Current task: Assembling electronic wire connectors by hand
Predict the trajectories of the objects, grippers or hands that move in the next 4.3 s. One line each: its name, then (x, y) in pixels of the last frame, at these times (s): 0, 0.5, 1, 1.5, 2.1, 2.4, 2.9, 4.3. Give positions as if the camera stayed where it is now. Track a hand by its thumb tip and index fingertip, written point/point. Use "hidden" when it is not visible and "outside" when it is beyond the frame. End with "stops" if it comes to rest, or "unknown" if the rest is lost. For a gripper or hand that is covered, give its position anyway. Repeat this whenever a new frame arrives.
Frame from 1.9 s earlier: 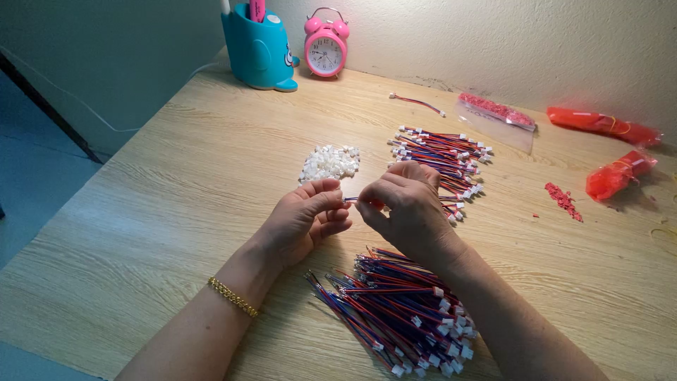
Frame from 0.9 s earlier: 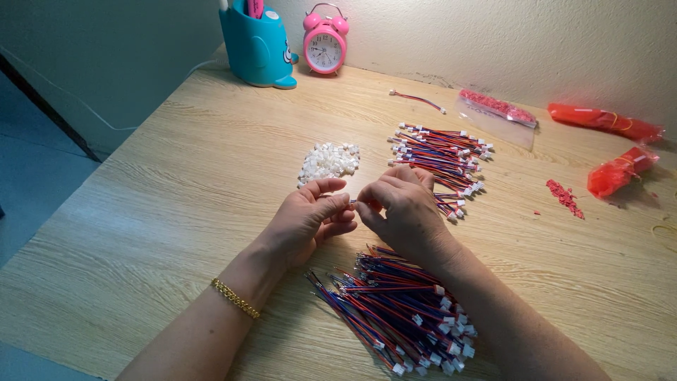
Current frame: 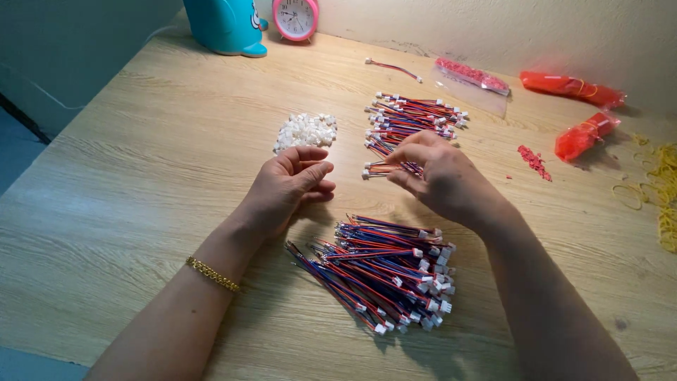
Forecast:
red and blue wire with white plugs: (370, 254) (370, 251) (343, 169) (347, 174) (344, 171) (334, 178) (334, 170) (338, 179)
left hand: (329, 162)/(325, 155) (332, 170)/(331, 162) (331, 163)/(330, 140) (341, 176)/(346, 177) (311, 174)/(315, 174) (322, 181)/(325, 181) (324, 169)/(323, 166) (295, 169)/(292, 166)
right hand: (390, 173)/(387, 166) (406, 255)/(414, 252) (357, 173)/(356, 163) (349, 174)/(352, 172) (382, 167)/(384, 162) (337, 175)/(335, 177) (341, 172)/(342, 178) (344, 180)/(344, 187)

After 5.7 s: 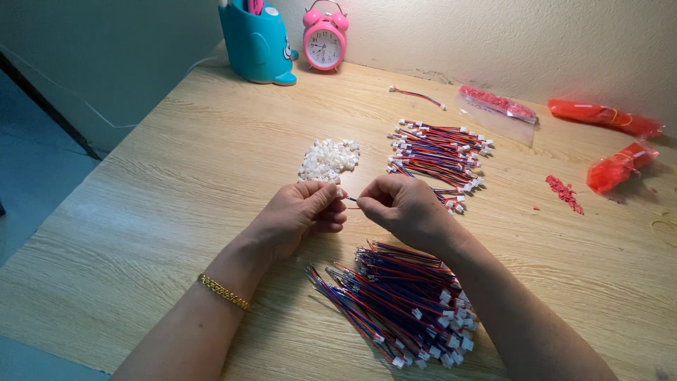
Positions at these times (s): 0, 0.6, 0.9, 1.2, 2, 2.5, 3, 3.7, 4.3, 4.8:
small white connector housing: (342, 195) (345, 200) (348, 203) (349, 206) (349, 208) (350, 208) (351, 207) (355, 191) (355, 197) (358, 198)
left hand: (337, 185)/(343, 196) (343, 192)/(347, 206) (345, 194)/(349, 207) (346, 199)/(353, 209) (349, 201)/(350, 213) (349, 201)/(352, 211) (349, 200)/(350, 207) (355, 184)/(357, 186) (353, 187)/(356, 190) (355, 193)/(358, 191)
right hand: (362, 202)/(362, 210) (365, 204)/(365, 210) (365, 205)/(371, 212) (366, 209)/(374, 217) (367, 212)/(371, 220) (366, 208)/(370, 218) (366, 210)/(369, 218) (368, 197)/(368, 203) stops

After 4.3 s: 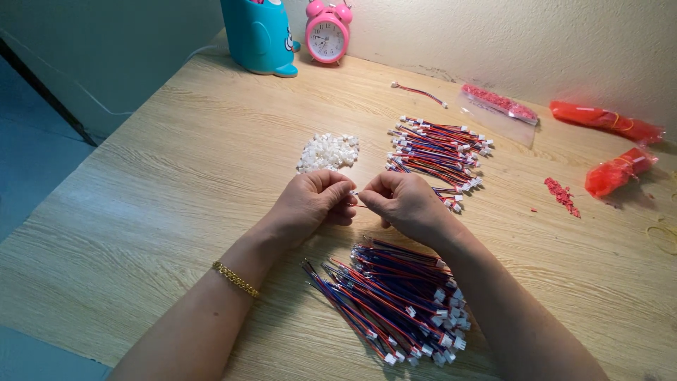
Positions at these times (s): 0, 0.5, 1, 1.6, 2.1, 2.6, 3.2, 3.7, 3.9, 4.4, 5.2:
red and blue wire with white plugs: (359, 200) (361, 202) (360, 201) (361, 203) (362, 199) (358, 204) (359, 201) (356, 184) stops
small white connector housing: (353, 193) (356, 194) (355, 193) (356, 192) (356, 191) (355, 192) (353, 192) (345, 181) (343, 177) (345, 182) (347, 184)
left hand: (352, 183)/(355, 186) (354, 189)/(357, 187) (353, 191)/(355, 187) (356, 197)/(358, 191) (355, 188)/(357, 190) (353, 188)/(355, 193) (352, 188)/(355, 192) (343, 173)/(347, 185) (339, 170)/(343, 181) (344, 175)/(347, 187) (346, 175)/(348, 189)
right hand: (361, 200)/(362, 203) (362, 202)/(364, 204) (364, 199)/(366, 202) (366, 196)/(366, 201) (366, 195)/(367, 201) (359, 194)/(360, 200) (364, 196)/(364, 201) (353, 197)/(354, 193) (356, 186)/(354, 183) (360, 185)/(363, 189) (360, 189)/(361, 190)

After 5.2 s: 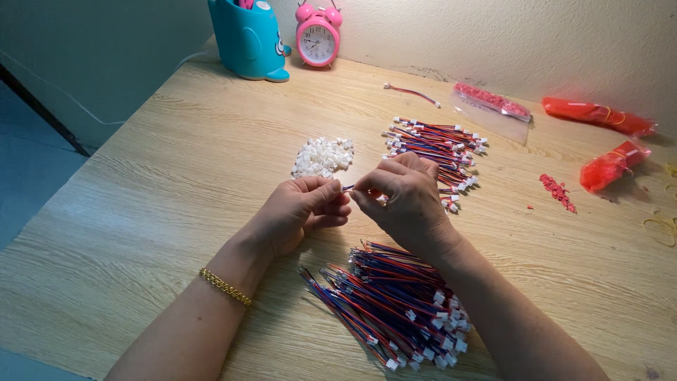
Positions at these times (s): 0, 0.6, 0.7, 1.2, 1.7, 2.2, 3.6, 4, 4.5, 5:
red and blue wire with white plugs: (354, 189) (376, 185) (397, 183) (400, 189) (400, 189) (400, 189) hidden hidden hidden hidden
red and blue wire with white plugs: hidden hidden hidden hidden hidden (345, 242) (363, 196) (358, 203) (348, 193) (349, 193)
small white connector housing: (342, 188) (351, 180) (372, 173) (370, 171) (370, 171) (370, 171) (370, 171) (370, 171) hidden hidden
large bundle of red and blue wires: (392, 306) (392, 306) (392, 306) (392, 306) (348, 300) stops
left hand: (340, 180)/(343, 194) (341, 177)/(342, 181) (343, 180)/(343, 179) (359, 204)/(359, 199) (329, 178)/(333, 174) (337, 188)/(339, 183) (336, 197)/(341, 202) (331, 200)/(335, 203) (332, 195)/(336, 191) (336, 193)/(339, 194)
right hand: (354, 194)/(356, 195) (364, 188)/(364, 187) (378, 184)/(383, 178) (408, 299)/(403, 256) (356, 319)/(345, 260) (384, 232)/(379, 237) (395, 201)/(386, 193) (390, 199)/(385, 191) (359, 198)/(359, 205) (358, 197)/(357, 202)

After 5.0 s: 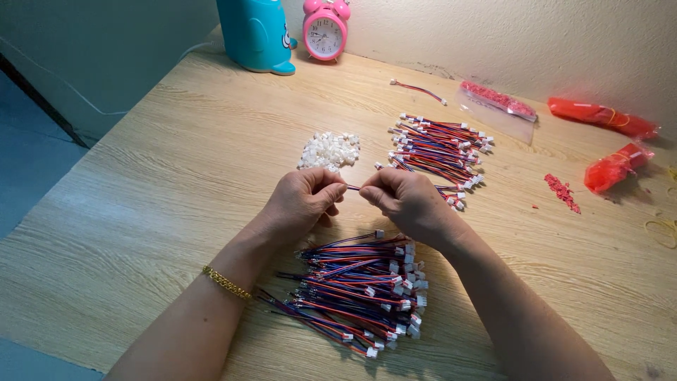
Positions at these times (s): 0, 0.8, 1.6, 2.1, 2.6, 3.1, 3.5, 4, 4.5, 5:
small white connector housing: hidden hidden hidden hidden hidden (321, 184) (330, 186) (343, 189) stops
left hand: (344, 188)/(346, 189) (345, 189)/(348, 189) (347, 190)/(347, 191) (345, 192)/(346, 195) (310, 169)/(314, 165) (320, 185)/(314, 186) (340, 185)/(339, 183) (340, 180)/(342, 185) (341, 175)/(342, 188) (344, 175)/(344, 190)

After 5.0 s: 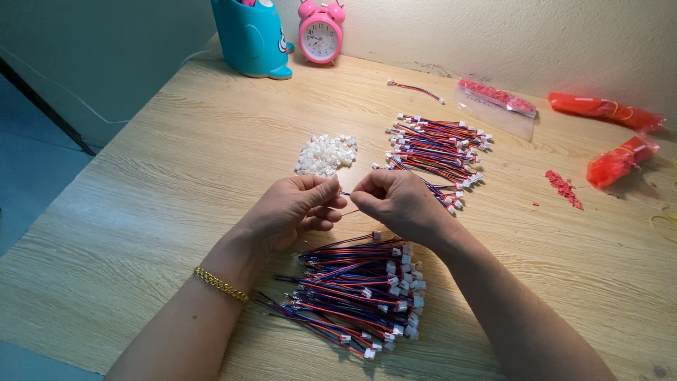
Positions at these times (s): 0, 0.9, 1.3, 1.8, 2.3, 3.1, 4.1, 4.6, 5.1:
red and blue wire with white plugs: (350, 200) (349, 212) (350, 197) (349, 198) (350, 189) (350, 186) (403, 178) hidden hidden
red and blue wire with white plugs: (341, 242) (341, 242) (341, 242) (341, 242) (341, 242) (341, 242) (341, 242) (339, 234) (354, 199)
small white connector housing: (340, 190) (341, 188) (342, 187) (345, 191) (339, 184) (337, 185) (374, 167) (375, 168) hidden
left hand: (339, 178)/(340, 192) (347, 190)/(345, 199) (340, 175)/(339, 186) (341, 180)/(344, 191) (333, 175)/(337, 177) (334, 175)/(337, 173) (343, 178)/(346, 173) (347, 185)/(349, 177) (354, 202)/(361, 203)
right hand: (354, 198)/(356, 203) (351, 198)/(351, 205) (350, 195)/(348, 189) (351, 195)/(344, 191) (342, 197)/(338, 196) (351, 188)/(351, 189) (401, 187)/(404, 173) (380, 228)/(382, 220) (364, 204)/(361, 191)

